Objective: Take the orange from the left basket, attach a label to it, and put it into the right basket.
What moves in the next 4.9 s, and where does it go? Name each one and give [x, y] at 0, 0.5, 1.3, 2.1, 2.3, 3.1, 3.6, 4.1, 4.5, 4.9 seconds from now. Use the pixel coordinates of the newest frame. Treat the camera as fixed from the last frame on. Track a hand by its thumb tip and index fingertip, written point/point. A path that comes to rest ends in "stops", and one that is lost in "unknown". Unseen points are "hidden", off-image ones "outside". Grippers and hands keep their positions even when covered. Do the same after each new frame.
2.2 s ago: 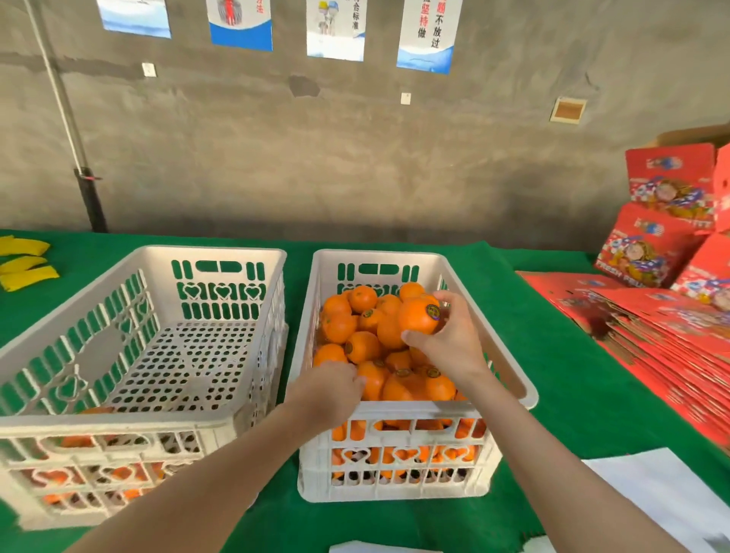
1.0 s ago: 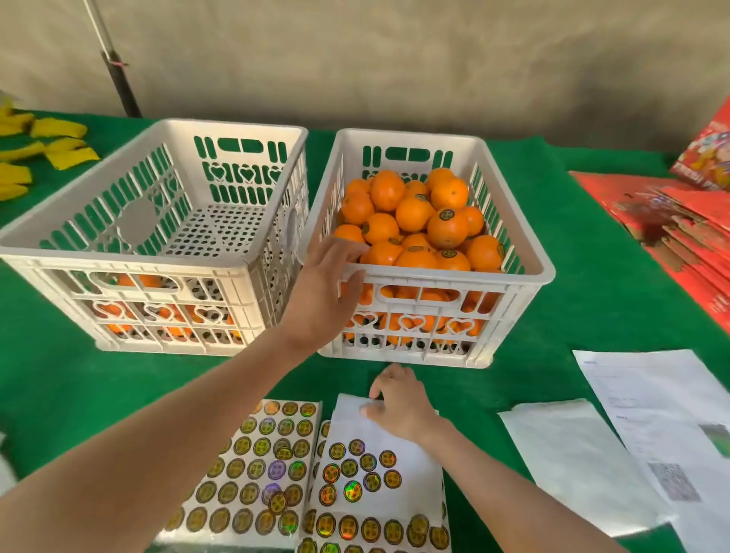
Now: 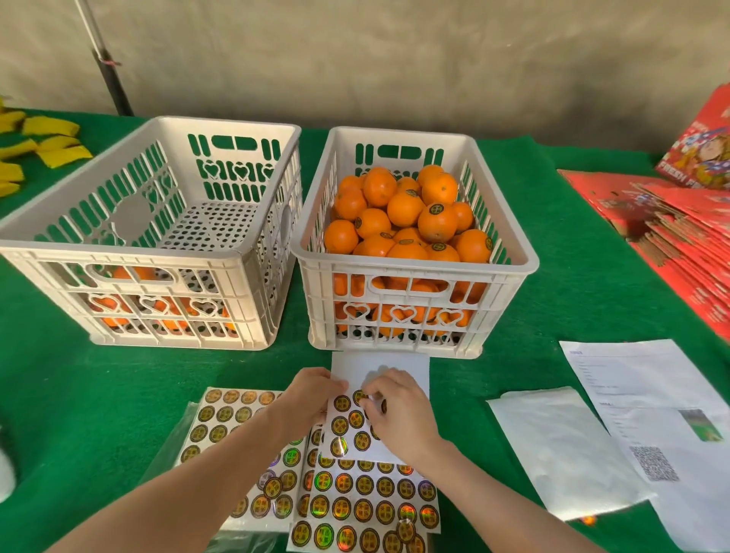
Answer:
orange: [133, 274] [133, 274] [133, 274] [147, 259] [177, 205] [272, 198] [318, 241] [330, 254] [368, 238] [356, 209]
partly used white sticker sheet: [376, 408] [377, 420] [391, 416] stops
round holographic sticker: [359, 398] [365, 386] [161, 150] [186, 145] [191, 144] [311, 133] [330, 245] [337, 250] [383, 241] [365, 201]
left hand: [346, 391]/[346, 390] [343, 389]/[342, 392] [63, 183]/[78, 171] [149, 273]/[164, 255] [172, 228]/[186, 189] [275, 171]/[299, 187] [312, 198]/[338, 236] [322, 215]/[349, 249] [332, 189]/[344, 232] [319, 220]/[331, 197]
right hand: [366, 400]/[365, 401] [370, 389]/[368, 394] [150, 182]/[175, 152] [190, 221]/[180, 170] [186, 201]/[191, 143] [257, 222]/[302, 140] [330, 234]/[329, 241] [333, 238]/[341, 231] [338, 264]/[379, 205] [340, 219]/[365, 192]

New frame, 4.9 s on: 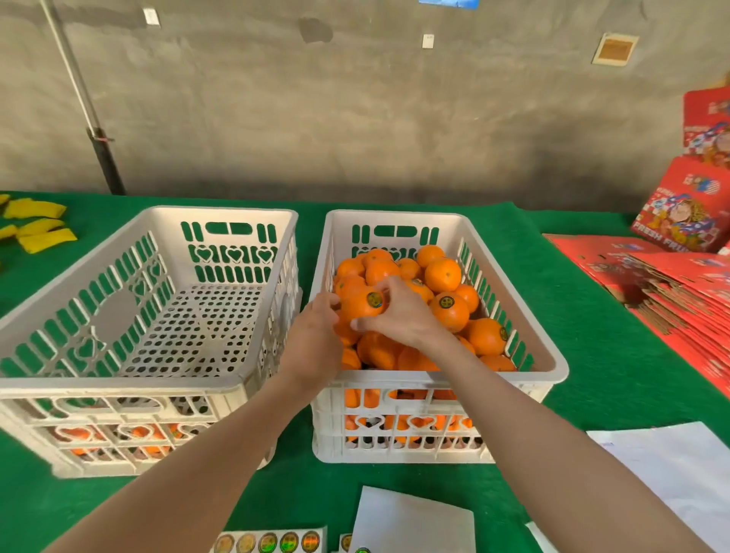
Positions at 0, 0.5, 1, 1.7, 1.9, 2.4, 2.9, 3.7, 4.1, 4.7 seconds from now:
orange: [363, 306] [349, 333] stops
orange: hidden hidden hidden hidden hidden hidden hidden [163, 306] [183, 303] [293, 358]
partly used white sticker sheet: [414, 530] [414, 530] outside outside outside outside stops
round holographic sticker: outside outside [368, 544] [374, 547] [374, 536] hidden hidden [168, 243] [235, 226] [344, 353]
left hand: [325, 322]/[337, 297] [325, 311]/[336, 303] [363, 469]/[364, 449] [364, 518]/[364, 528] [353, 535]/[351, 542] [127, 320]/[136, 314] [158, 387]/[177, 376] [194, 306]/[193, 296] [204, 281]/[243, 286] [309, 311]/[335, 325]
right hand: [349, 321]/[372, 288] [353, 423]/[366, 442] [380, 501]/[394, 488] [383, 537]/[381, 547] [381, 524]/[379, 536] [185, 292]/[203, 264] [177, 344]/[160, 291] [189, 307]/[176, 241] [204, 335]/[254, 236] [348, 346]/[348, 353]

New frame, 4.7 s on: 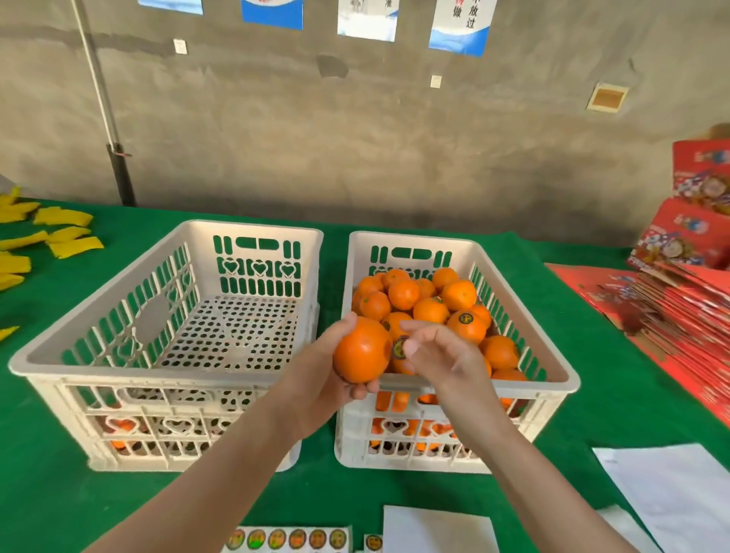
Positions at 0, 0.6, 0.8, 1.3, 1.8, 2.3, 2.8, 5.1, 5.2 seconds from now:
orange: [362, 350] [392, 385] [405, 373] [483, 354] [490, 372] stops
orange: hidden hidden hidden [130, 432] [130, 432] [130, 432] [130, 432] [179, 377] [200, 344]
partly used white sticker sheet: [438, 535] [438, 535] [438, 535] [438, 535] [438, 535] outside [412, 532] hidden hidden
round holographic sticker: [401, 348] [411, 387] [425, 374] [492, 340] [502, 357] [512, 375] stops
left hand: [364, 314]/[377, 330] [386, 351]/[402, 360] [389, 335]/[415, 348] [377, 331]/[382, 323] [387, 347]/[386, 334] [401, 487]/[388, 447] [387, 508]/[395, 505] [174, 386]/[177, 375] [190, 355]/[204, 333]
right hand: [398, 345]/[398, 351] [396, 378]/[413, 348] [379, 404]/[403, 335] [483, 374]/[484, 346] [512, 363]/[508, 371] [416, 515]/[425, 502] [431, 500]/[426, 491] [223, 319]/[225, 317] [235, 305]/[235, 310]

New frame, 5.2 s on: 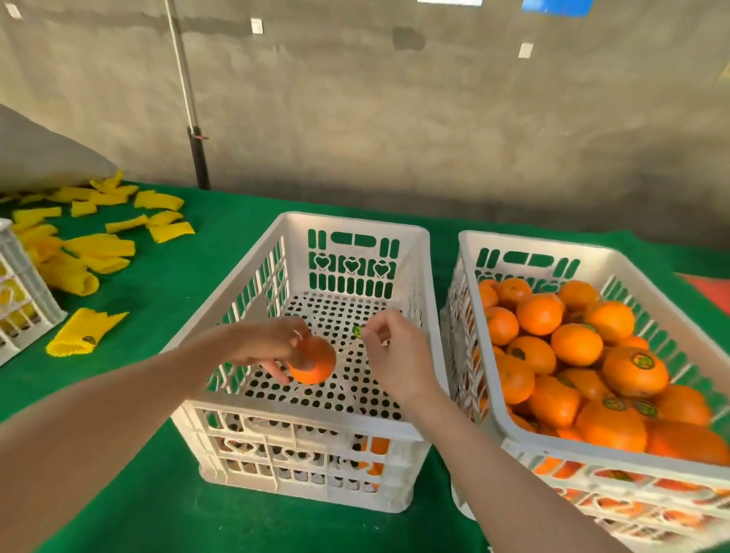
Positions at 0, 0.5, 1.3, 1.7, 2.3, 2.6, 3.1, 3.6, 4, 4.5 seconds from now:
orange: [311, 359] [427, 340] [553, 407] [580, 430] [614, 462] [621, 353] [579, 361] [593, 370] stops
round holographic sticker: [358, 332] [481, 335] [674, 401] [645, 468] [649, 484] [642, 358] [592, 359] [618, 378] stops
left hand: [304, 372]/[315, 347] [432, 332]/[430, 318] [553, 363]/[548, 374] [595, 384]/[586, 394] [616, 410]/[607, 417] [544, 357]/[549, 346] [533, 367]/[534, 355] [569, 391]/[560, 379] [540, 540]/[551, 506] outside
right hand: [362, 325]/[363, 332] [479, 327]/[479, 337] [658, 407]/[671, 399] [630, 443]/[645, 458] [612, 523]/[634, 409] [593, 372]/[625, 315] [570, 365]/[599, 320] outside outside outside/[562, 534]

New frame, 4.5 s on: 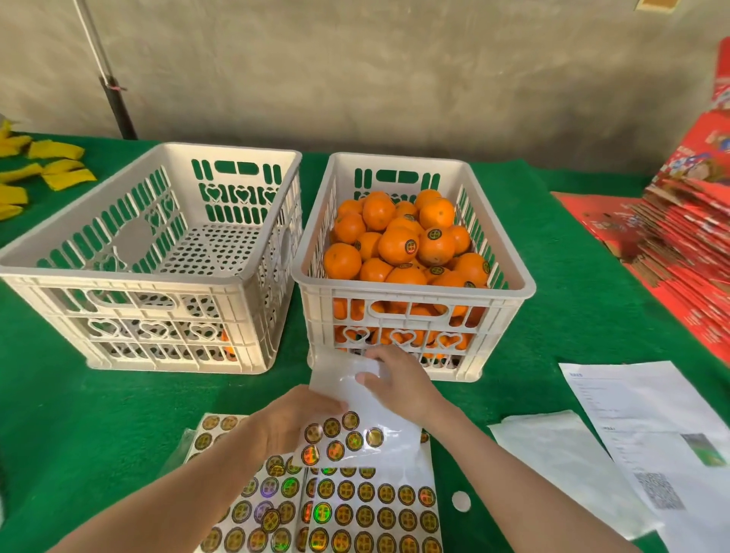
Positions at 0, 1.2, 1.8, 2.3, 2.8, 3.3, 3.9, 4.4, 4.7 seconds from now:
orange: [227, 340] [227, 340] [227, 340] [227, 340] [239, 300] [154, 189] [247, 227] [295, 236] [298, 247]
round holographic sticker: [374, 437] [369, 401] [240, 202] [221, 193] [222, 192] [224, 190] [272, 229] [333, 178] [314, 251]
left hand: [346, 417]/[351, 413] [339, 428]/[348, 423] [189, 261]/[191, 268] unknown
right hand: [356, 370]/[360, 359] [379, 402]/[378, 412] [237, 224]/[239, 204] [225, 240]/[218, 184] [234, 234]/[228, 188] [224, 189]/[220, 196] [276, 227]/[273, 231] [299, 244]/[332, 185] [317, 243]/[321, 251]

